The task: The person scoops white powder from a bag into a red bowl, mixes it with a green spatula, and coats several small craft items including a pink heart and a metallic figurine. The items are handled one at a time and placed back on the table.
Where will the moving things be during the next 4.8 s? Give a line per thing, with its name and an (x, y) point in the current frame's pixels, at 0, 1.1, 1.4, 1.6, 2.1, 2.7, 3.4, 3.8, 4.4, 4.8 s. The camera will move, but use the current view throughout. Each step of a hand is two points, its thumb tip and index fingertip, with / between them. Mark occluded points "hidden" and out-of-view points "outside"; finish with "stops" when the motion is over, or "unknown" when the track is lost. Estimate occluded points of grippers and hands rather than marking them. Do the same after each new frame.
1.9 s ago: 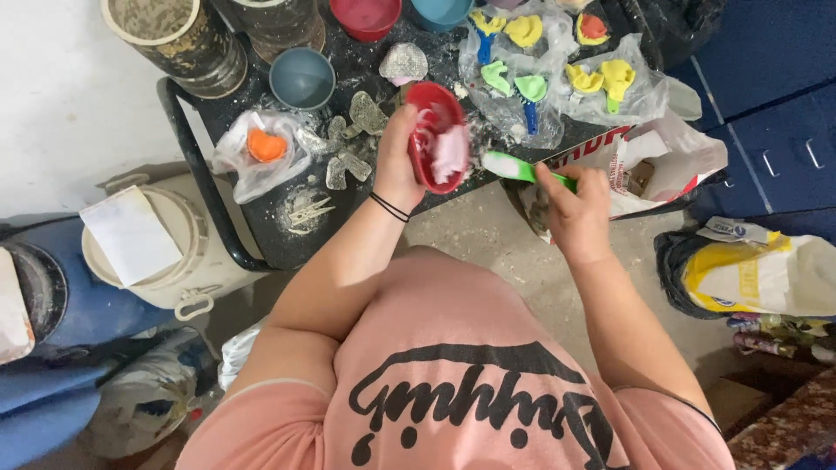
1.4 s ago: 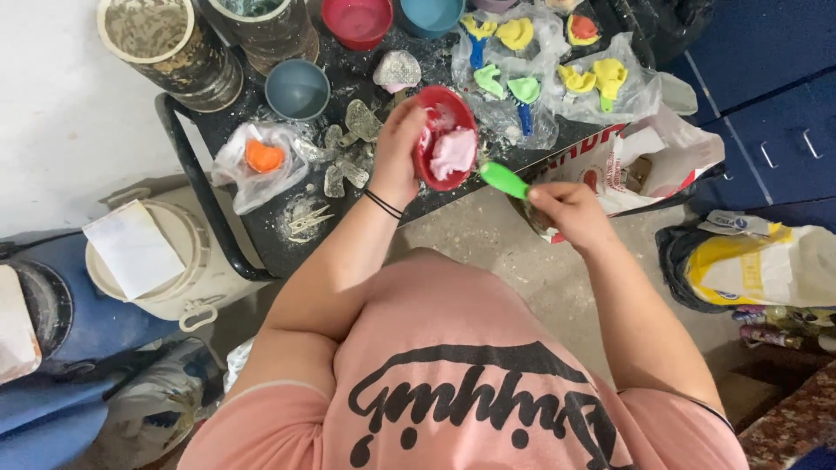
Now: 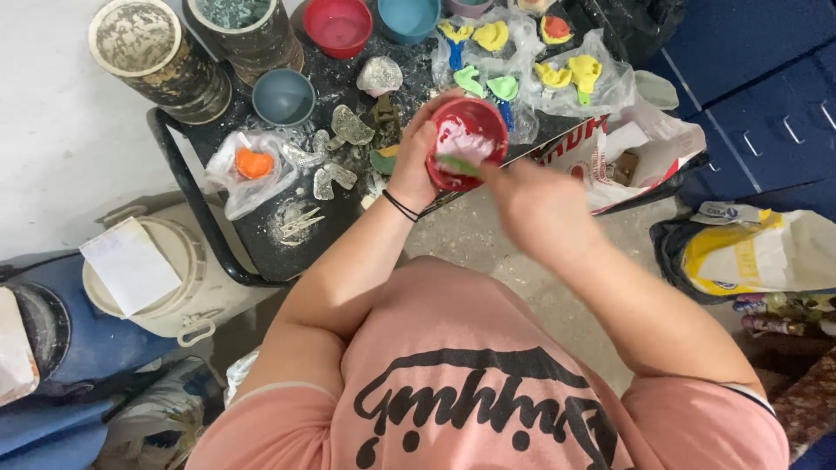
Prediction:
red rubber mixing bowl: (466, 141) (476, 135) (476, 132) (482, 129) (464, 120) (458, 147) (452, 155) stops
green spatula: (473, 168) (488, 130) (490, 141) (519, 103) (470, 180) (515, 150) (475, 158) (461, 175) (476, 154) (486, 155)
U-shaped metal dental impression tray: (333, 179) (333, 179) (333, 179) (333, 179) (333, 179) (333, 179) (330, 177) (337, 177) (422, 175) (433, 163)
left hand: (437, 127)/(460, 101) (464, 117)/(468, 93) (470, 115)/(472, 90) (475, 117)/(475, 90) (436, 106)/(450, 91) (430, 132)/(440, 110) (337, 185)/(327, 164) (342, 178)/(335, 182) (407, 197)/(409, 188) (419, 183)/(420, 192)
right hand: (512, 180)/(472, 157) (533, 157)/(505, 128) (537, 163)/(502, 135) (569, 112)/(533, 77) (479, 187)/(466, 191) (522, 157)/(508, 160) (483, 166)/(469, 170) (465, 180)/(452, 183) (459, 169)/(471, 176) (461, 171)/(475, 165)

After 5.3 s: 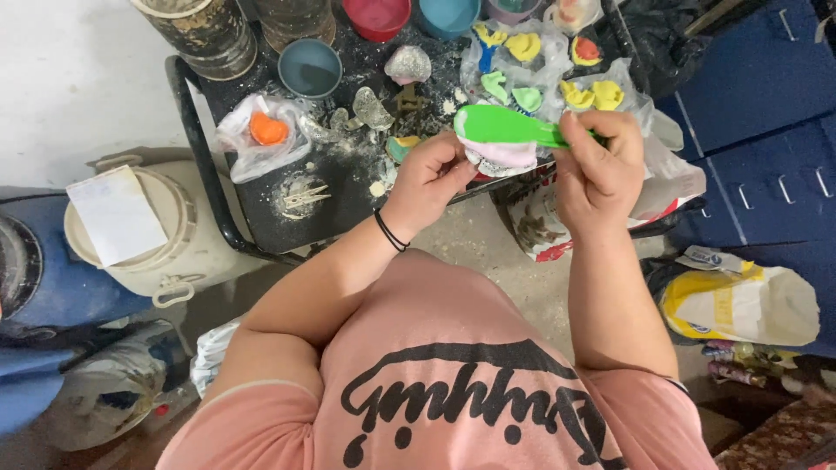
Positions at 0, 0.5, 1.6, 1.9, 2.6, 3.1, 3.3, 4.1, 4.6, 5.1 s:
green spatula: (529, 129) (544, 128) (525, 119) (500, 127) (512, 135) (529, 138) (534, 136) (523, 141) (489, 178) (508, 177)
U-shaped metal dental impression tray: (496, 154) (506, 137) (485, 157) (475, 173) (459, 163) (440, 144) (448, 126) (443, 115) (435, 106) (432, 115)
left hand: (472, 161)/(468, 169) (481, 158)/(485, 162) (453, 153)/(467, 165) (447, 157)/(468, 160) (445, 158)/(459, 158) (420, 142)/(435, 145) (420, 133)/(434, 147) (421, 127)/(431, 133) (412, 115)/(425, 129) (399, 128)/(410, 137)
right hand: (560, 140)/(567, 114) (548, 160)/(570, 127) (539, 155)/(545, 120) (525, 150)/(520, 117) (511, 170)/(521, 137) (547, 164)/(543, 136) (547, 167)/(547, 134) (539, 160)/(544, 146) (506, 208)/(497, 178) (531, 207)/(517, 180)

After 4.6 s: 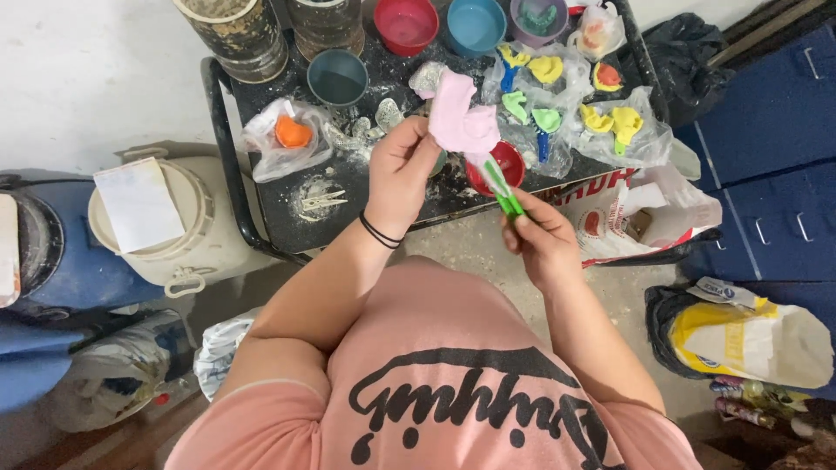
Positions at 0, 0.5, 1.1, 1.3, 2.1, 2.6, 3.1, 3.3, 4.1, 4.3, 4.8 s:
green spatula: (504, 193) (523, 195) (527, 166) (534, 166) (526, 175) (514, 160) (506, 161) stops
U-shaped metal dental impression tray: (460, 120) (456, 128) (476, 171) (467, 164) (485, 167) (449, 129) (452, 139) (456, 141) (506, 171) (510, 182) (544, 168)
left hand: (436, 127)/(448, 141) (422, 139)/(433, 148) (453, 174)/(469, 168) (444, 172)/(464, 161) (464, 176)/(480, 163) (431, 147)/(436, 148) (443, 161)/(444, 160) (445, 165)/(444, 164) (400, 146)/(400, 133) (430, 115)/(409, 125) (446, 120)/(428, 126)
right hand: (520, 224)/(513, 194) (546, 225)/(534, 197) (537, 194)/(542, 165) (554, 195)/(554, 169) (522, 201)/(536, 168) (536, 182)/(527, 166) (454, 181)/(459, 165) (441, 169)/(449, 158) (502, 184)/(504, 189) (510, 197)/(511, 200) (551, 180)/(553, 186)

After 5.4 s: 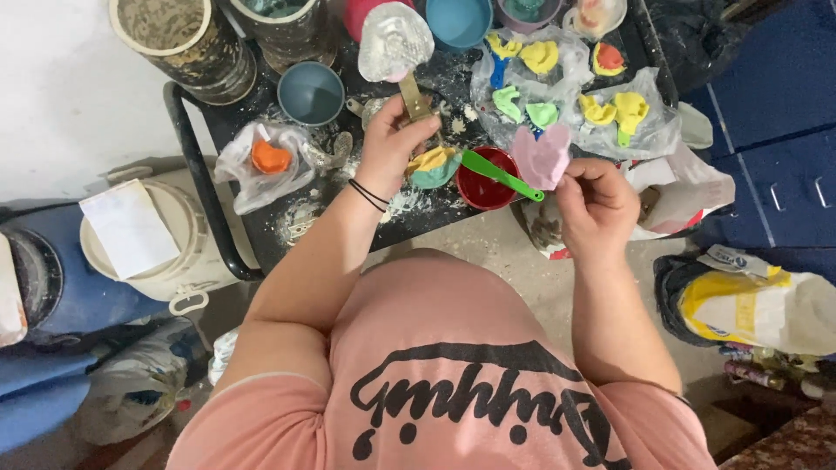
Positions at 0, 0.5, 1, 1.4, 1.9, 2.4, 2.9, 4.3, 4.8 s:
U-shaped metal dental impression tray: (541, 158) (474, 169) (452, 173) (447, 176) (449, 170) (454, 153) (470, 180) (494, 143) (493, 173)
brass dental articulator with models: (417, 107) (413, 111) (405, 121) (409, 117) (412, 115) (399, 109) (440, 124) (436, 122) (443, 136)
left hand: (439, 121)/(429, 107) (413, 94)/(427, 107) (401, 111)/(441, 123) (402, 109)/(433, 115) (401, 105)/(434, 110) (378, 94)/(426, 103) (424, 112)/(471, 135) (428, 112)/(432, 111) (441, 126)/(459, 126)
right hand: (560, 175)/(567, 174) (495, 183)/(498, 182) (470, 200)/(481, 194) (462, 195)/(473, 192) (457, 194)/(470, 188) (493, 172)/(484, 165) (494, 216)/(513, 205) (474, 280)/(565, 202) (575, 261)/(552, 126)

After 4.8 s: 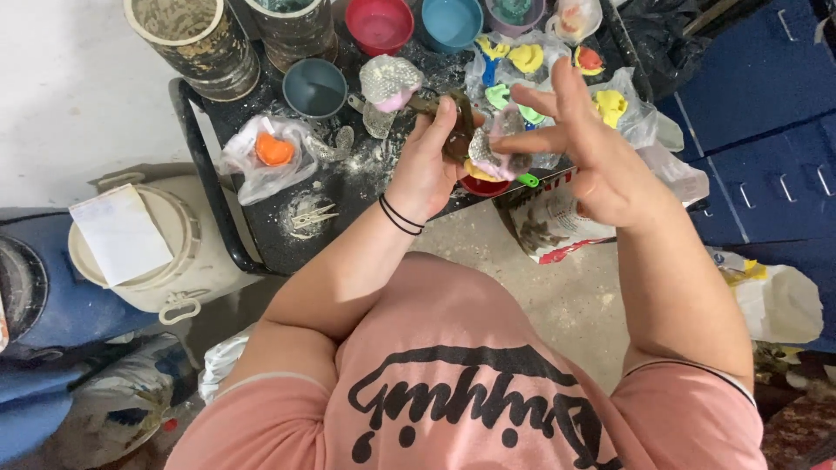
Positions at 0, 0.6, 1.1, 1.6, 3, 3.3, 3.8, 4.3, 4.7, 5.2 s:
U-shaped metal dental impression tray: (494, 148) (492, 169) (508, 154) (516, 151) (449, 186) (450, 192) (449, 180) (470, 144) (434, 144) (402, 185)
brass dental articulator with models: (447, 114) (450, 112) (462, 117) (475, 120) (443, 129) (450, 133) (440, 118) (433, 97) (398, 86) (403, 135)
left hand: (446, 103)/(461, 107) (452, 113)/(467, 107) (491, 140)/(475, 114) (506, 147)/(488, 117) (442, 156)/(461, 127) (445, 159)/(467, 125) (439, 145)/(456, 110) (451, 110)/(446, 85) (410, 101)/(415, 78) (411, 143)/(418, 134)
right hand: (583, 192)/(557, 73) (571, 236)/(571, 141) (610, 208)/(629, 143) (601, 219)/(626, 147) (516, 223)/(511, 179) (543, 185)/(504, 150) (553, 196)/(523, 150) (588, 181)/(556, 143) (490, 211)/(496, 172) (497, 206)/(491, 190)

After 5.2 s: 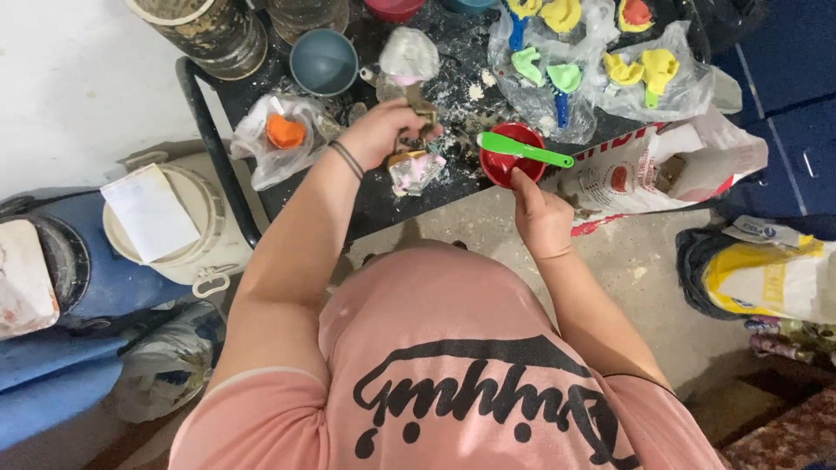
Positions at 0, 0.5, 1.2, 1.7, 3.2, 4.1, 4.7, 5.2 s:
red rubber mixing bowl: (512, 154) (524, 157) (525, 156) (542, 165) (543, 161) (538, 162) (522, 154) (522, 154)
green spatula: (525, 150) (525, 150) (525, 150) (525, 150) (545, 182) (549, 190) (558, 169) (590, 174)
brass dental articulator with models: (417, 115) (442, 119) (439, 110) stops
left hand: (425, 124)/(434, 113) (448, 126)/(453, 123) (431, 117)/(425, 122) (523, 211)/(564, 132) (534, 185)/(560, 120) (533, 185)/(557, 119) (539, 196)/(584, 194) (490, 189)/(515, 171)
right hand: (521, 188)/(515, 171) (517, 194)/(514, 185) (522, 193)/(525, 173) (532, 218)/(540, 187) (567, 231)/(555, 190) (560, 199)/(554, 223) (565, 205)/(553, 203) (591, 208)/(599, 177)

